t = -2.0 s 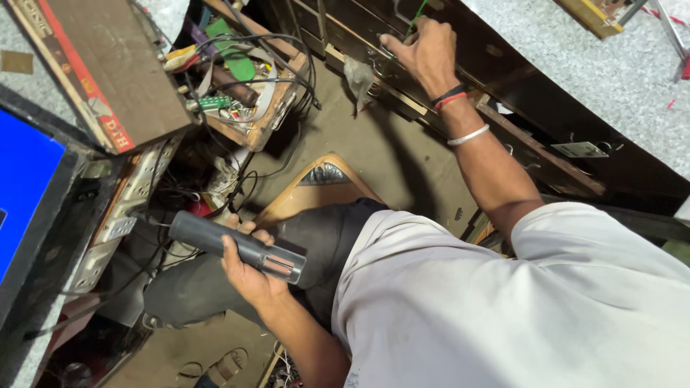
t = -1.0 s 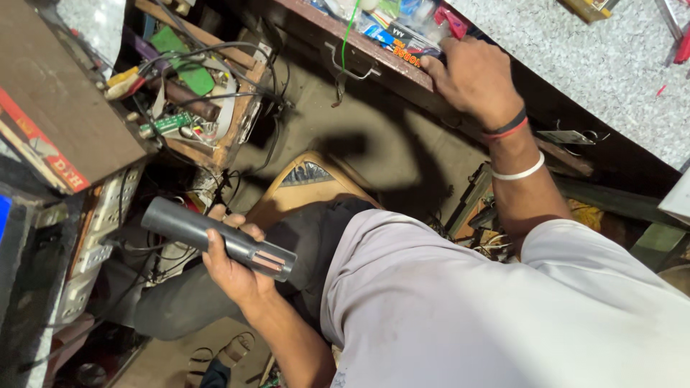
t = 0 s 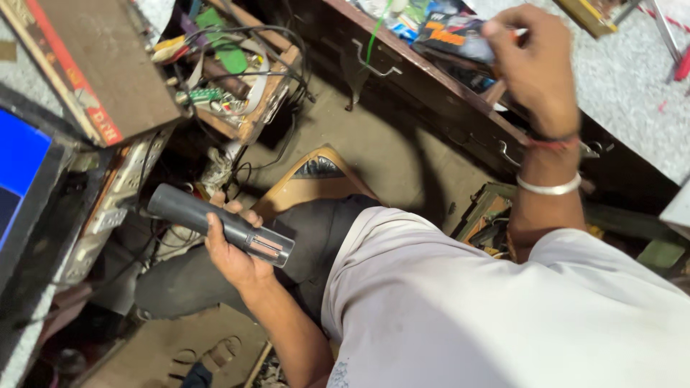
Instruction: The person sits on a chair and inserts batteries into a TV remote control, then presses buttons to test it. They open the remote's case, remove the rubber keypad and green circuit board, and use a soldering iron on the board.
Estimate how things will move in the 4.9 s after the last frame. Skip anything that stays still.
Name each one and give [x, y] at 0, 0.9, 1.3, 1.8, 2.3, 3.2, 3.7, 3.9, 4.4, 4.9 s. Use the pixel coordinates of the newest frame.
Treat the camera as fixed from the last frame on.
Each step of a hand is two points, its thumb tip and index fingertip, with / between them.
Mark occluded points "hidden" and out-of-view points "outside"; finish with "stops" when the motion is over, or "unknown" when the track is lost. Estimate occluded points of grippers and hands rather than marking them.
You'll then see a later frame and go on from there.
black TV remote control: [221, 224] [231, 300] [229, 286] [228, 285] [221, 290] [213, 297] [213, 299] [216, 302] [211, 313] [211, 303]
black and orange cardboard battery box: [458, 38] [202, 315] [187, 312] [202, 300] [202, 311] [195, 319] [200, 313] [201, 317] [162, 356] [162, 356]
copper and black AAA battery: hidden hidden hidden hidden hidden hidden [202, 261] [210, 253] [233, 302] [236, 300]
left hand: [209, 216]/[218, 194] [226, 272]/[219, 272] [236, 260]/[205, 269] [237, 259]/[207, 266] [228, 264]/[211, 276] [206, 274]/[199, 280] [208, 276]/[203, 279] [208, 278]/[204, 281] [185, 341]/[189, 300] [187, 337]/[186, 290]
right hand: [485, 27]/[488, 31] [257, 263]/[220, 263] [248, 261]/[196, 262] [234, 240]/[184, 228] [221, 240]/[197, 228] [218, 258]/[202, 265] [216, 256]/[202, 256] [201, 246]/[197, 240] [243, 295]/[232, 293] [251, 294]/[241, 294]

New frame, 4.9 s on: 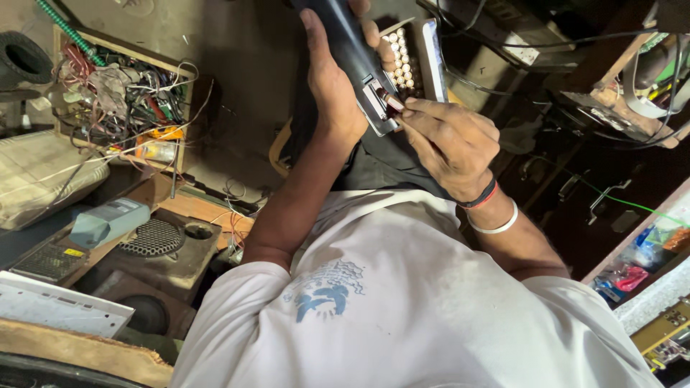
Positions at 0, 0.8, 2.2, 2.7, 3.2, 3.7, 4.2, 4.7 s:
black TV remote control: [351, 48] [358, 45] [357, 40] [362, 42] [375, 43] [369, 42] [381, 59] [384, 58]
black and orange cardboard battery box: [408, 61] [408, 61] [417, 88] [425, 85] [430, 87] [430, 88] [439, 108] [439, 108]
copper and black AAA battery: [391, 101] [386, 102] [384, 106] [392, 103] [400, 101] [394, 106] [392, 122] [394, 126]
shrink-wrapped strip of batteries: hidden hidden hidden hidden [422, 76] [427, 72] [436, 62] [426, 62]
left hand: [301, 17]/[362, 4] [311, 17]/[372, 20] [371, 21]/[383, 5] [371, 25]/[381, 2] [372, 17]/outside [370, 23]/[389, 4] [425, 74]/[413, 39] [422, 68]/[417, 50]
right hand: [398, 119]/[413, 114] [381, 120]/[401, 87] [404, 110]/[422, 70] [415, 116]/[427, 69] [423, 116]/[420, 64] [436, 100]/[437, 54] [447, 76]/[458, 38] [441, 81]/[427, 40]

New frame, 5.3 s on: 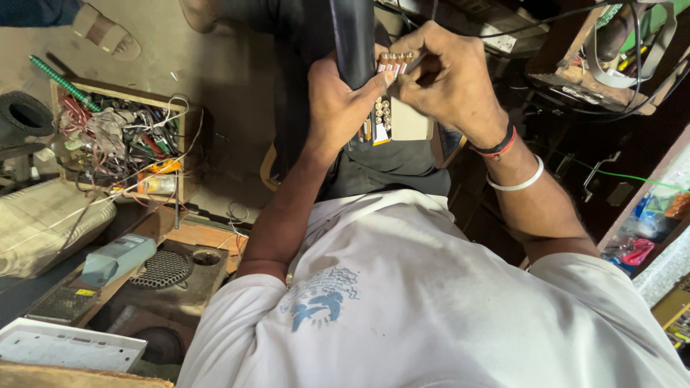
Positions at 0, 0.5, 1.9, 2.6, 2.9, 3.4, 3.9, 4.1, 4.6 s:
black TV remote control: [355, 63] [357, 61] [346, 56] [338, 54] [341, 56] [335, 60] [334, 62] [332, 59] [327, 62]
shrink-wrapped strip of batteries: [395, 64] [389, 62] [384, 67] [377, 58] [375, 52] [364, 34] [369, 33] [368, 33] [352, 33]
copper and black AAA battery: hidden hidden [400, 66] [407, 50] [413, 36] [378, 103] [368, 102] [367, 102] [369, 93]
left hand: [391, 71]/[388, 58] [393, 73]/[388, 57] [387, 67]/[381, 60] [374, 55]/[370, 45] [366, 48]/[362, 39] [348, 31]/[359, 30] [361, 34]/[364, 32] [359, 33]/[358, 31] [334, 29]/[339, 29]
right hand: [395, 69]/[402, 56] [397, 53]/[405, 51] [400, 68]/[393, 60] [412, 46]/[406, 33] [432, 28]/[421, 28] [394, 117]/[392, 101] [379, 97]/[373, 85] [371, 110]/[369, 92] [363, 130]/[362, 96]

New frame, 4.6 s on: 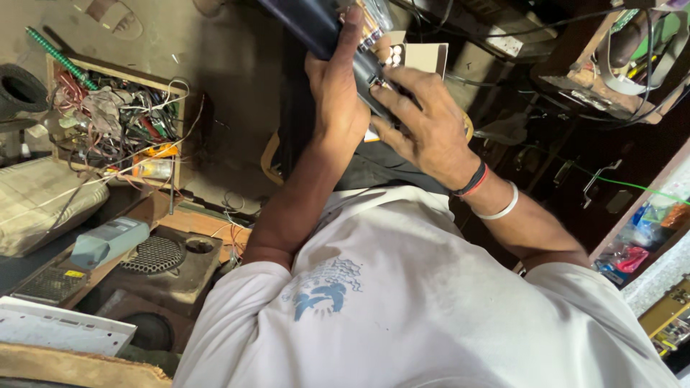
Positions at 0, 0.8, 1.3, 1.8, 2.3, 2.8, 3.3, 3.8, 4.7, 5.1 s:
black TV remote control: [341, 52] [334, 71] [341, 74] [341, 84] [309, 78] [326, 69] [326, 69] [326, 69] [324, 68] [330, 64]
black and orange cardboard battery box: [401, 70] [389, 98] [390, 90] [405, 78] [388, 77] [393, 57] [395, 52] [394, 52] [395, 63] [392, 68]
copper and black AAA battery: hidden [351, 127] [362, 131] [367, 140] [338, 136] [352, 127] [352, 127] [353, 127] [352, 127] [358, 125]
shrink-wrapped strip of batteries: [369, 24] [352, 60] [362, 66] [362, 78] [337, 86] [358, 80] [359, 79] [359, 79] [357, 80] [362, 74]
copper and black AAA battery: [382, 86] [343, 129] [354, 133] [360, 141] [331, 137] [344, 128] [346, 128] [346, 127] [344, 127] [351, 125]
left hand: [352, 18]/[355, 19] [344, 46]/[358, 50] [350, 55]/[370, 58] [349, 69]/[363, 66] [326, 78]/[341, 63] [349, 75]/[355, 66] [349, 71]/[355, 74] [348, 73]/[356, 71] [347, 73]/[353, 66] [354, 75]/[355, 61]
right hand: [373, 123]/[376, 88] [375, 144]/[432, 65] [373, 110]/[401, 55] [392, 103]/[405, 66] [387, 115]/[393, 64] [406, 83]/[409, 55] [395, 83]/[396, 61] [398, 84]/[392, 64] [397, 105]/[399, 85] [378, 112]/[383, 83]

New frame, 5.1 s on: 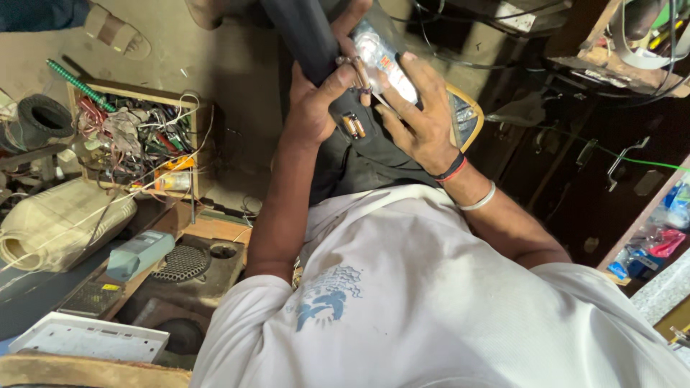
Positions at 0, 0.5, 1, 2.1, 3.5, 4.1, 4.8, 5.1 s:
black TV remote control: [323, 67] [341, 65] [323, 49] [387, 46] [463, 74] [381, 42] [415, 46] [446, 56]
black and orange cardboard battery box: [385, 67] [395, 76] [383, 76] [635, 237] [635, 224] stops
copper and black AAA battery: [358, 126] [372, 127] [369, 113] [394, 112] hidden [420, 107] hidden hidden
shrink-wrapped strip of batteries: [357, 73] [371, 60] [358, 33] [406, 32] [491, 104] [387, 85] hidden hidden
copper and black AAA battery: [350, 127] [363, 128] [361, 116] [387, 111] hidden [414, 111] hidden hidden
left hand: [348, 76]/[349, 61] [358, 57]/[366, 33] [341, 30]/[355, 7] [405, 41]/[414, 18] [481, 99]/[475, 72] [400, 60]/outside [418, 54]/[428, 56] [445, 77]/[442, 74]
right hand: [380, 108]/[382, 79] [384, 112]/[386, 101] [384, 110]/[379, 99] [649, 209]/[645, 205] [442, 134]/[515, 97] [399, 104]/[452, 32] [440, 91]/[399, 111] [497, 51]/[477, 23]

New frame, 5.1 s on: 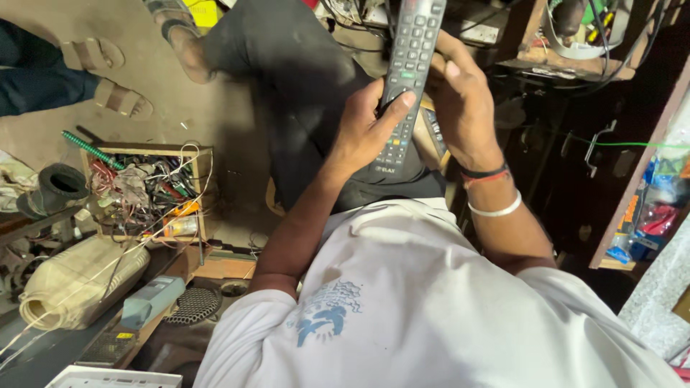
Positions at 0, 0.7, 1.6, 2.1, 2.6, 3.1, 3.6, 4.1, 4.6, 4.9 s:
black TV remote control: [406, 80] [418, 75] [447, 49] [451, 39] [452, 41] [451, 41] stops
left hand: [410, 99]/[408, 96] [415, 124]/[421, 106] [438, 104]/[443, 82] [429, 117]/[426, 129] [429, 118]/[428, 128] [429, 121]/[430, 126] [435, 134]/[417, 119] [439, 131]/[424, 113] [441, 129]/[426, 112] [431, 129]/[420, 115]
right hand: [449, 69]/[427, 48] [406, 96]/[409, 50] [431, 74]/[433, 28] [432, 76]/[458, 2] [432, 78]/[455, 8] [429, 79]/[454, 7] [420, 87]/[447, 22] [424, 88]/[438, 26] [428, 86]/[438, 26] [427, 85]/[443, 22]

